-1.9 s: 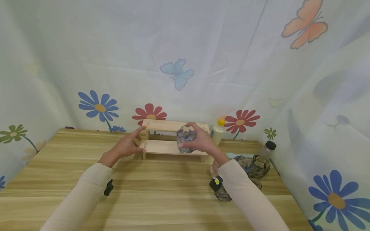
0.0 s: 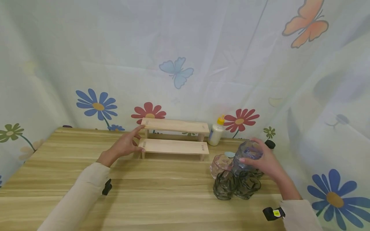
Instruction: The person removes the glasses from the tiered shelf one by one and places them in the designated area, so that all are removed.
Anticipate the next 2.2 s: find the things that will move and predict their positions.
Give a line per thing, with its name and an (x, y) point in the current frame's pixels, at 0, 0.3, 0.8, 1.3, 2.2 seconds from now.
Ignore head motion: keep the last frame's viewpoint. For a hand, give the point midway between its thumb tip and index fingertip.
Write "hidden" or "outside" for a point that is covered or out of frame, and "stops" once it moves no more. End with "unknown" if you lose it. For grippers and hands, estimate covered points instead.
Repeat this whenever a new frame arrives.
blue-purple faceted glass: (249, 155) (259, 160) (273, 170) (273, 178) (268, 182)
right hand: (240, 147) (250, 153) (264, 163) (266, 170) (260, 176)

